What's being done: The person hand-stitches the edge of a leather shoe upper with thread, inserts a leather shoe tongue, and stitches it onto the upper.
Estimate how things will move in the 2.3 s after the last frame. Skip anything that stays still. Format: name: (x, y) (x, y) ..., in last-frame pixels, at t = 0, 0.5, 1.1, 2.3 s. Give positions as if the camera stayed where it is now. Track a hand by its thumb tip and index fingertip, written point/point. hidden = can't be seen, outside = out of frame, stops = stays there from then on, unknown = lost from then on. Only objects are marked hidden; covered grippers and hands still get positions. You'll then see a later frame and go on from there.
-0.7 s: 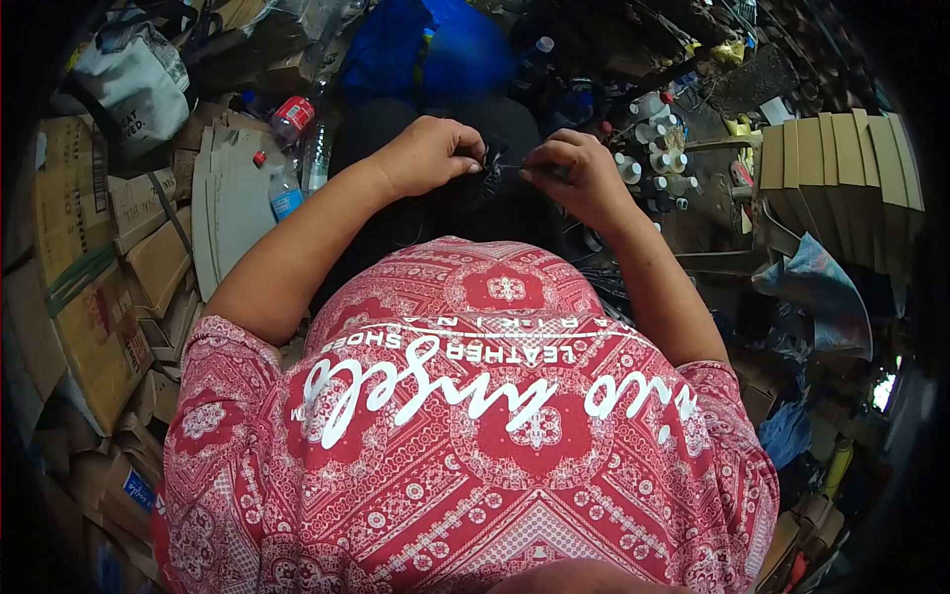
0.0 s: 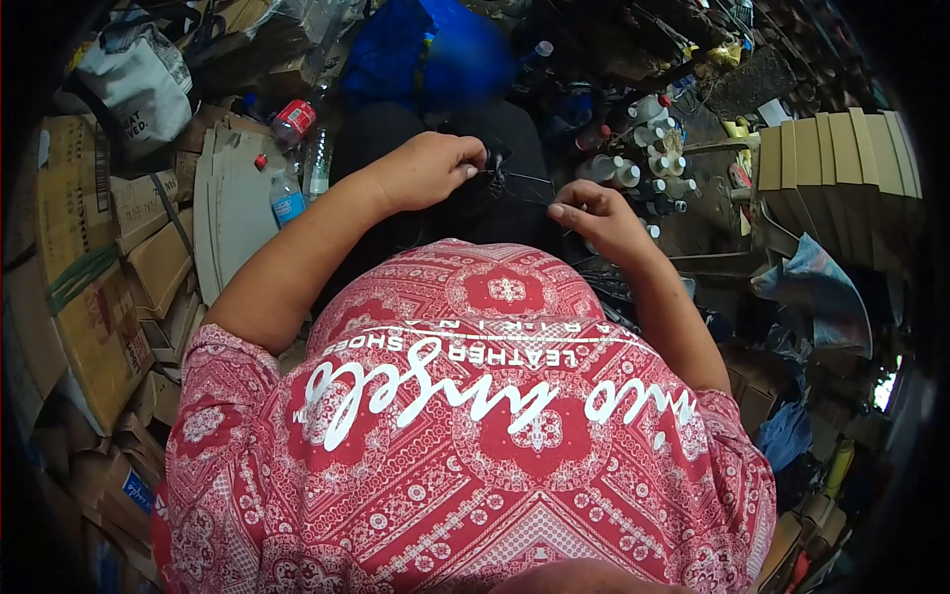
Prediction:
thin stitching thread with needles: (525, 180) (526, 173) (430, 180) (407, 157)
left hand: (470, 171)/(476, 165) (476, 177)/(480, 169) (366, 174)/(371, 170) (131, 197)/(127, 191)
right hand: (552, 210)/(553, 204) (572, 151)/(576, 143) (566, 185)/(564, 182) (680, 212)/(677, 204)

